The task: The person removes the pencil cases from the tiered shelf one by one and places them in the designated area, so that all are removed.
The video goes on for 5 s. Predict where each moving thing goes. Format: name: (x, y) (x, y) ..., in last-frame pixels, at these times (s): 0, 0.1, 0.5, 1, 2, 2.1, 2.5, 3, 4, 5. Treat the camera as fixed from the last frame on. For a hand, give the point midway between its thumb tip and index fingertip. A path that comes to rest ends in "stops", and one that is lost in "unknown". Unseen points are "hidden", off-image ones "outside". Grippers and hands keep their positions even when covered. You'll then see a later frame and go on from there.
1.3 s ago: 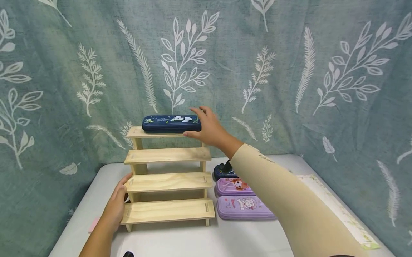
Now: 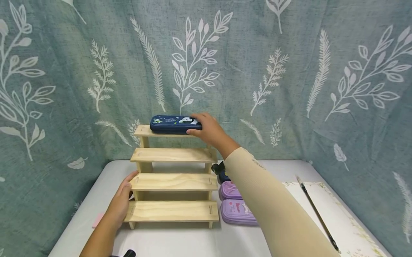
navy blue panda pencil case: (176, 124) (176, 125) (178, 127) (182, 132) (191, 151) (194, 155) (203, 172) (220, 187) (258, 214) (262, 236)
right hand: (194, 124) (194, 123) (196, 126) (200, 130) (211, 151) (213, 155) (223, 171) (237, 186) (272, 214) (276, 233)

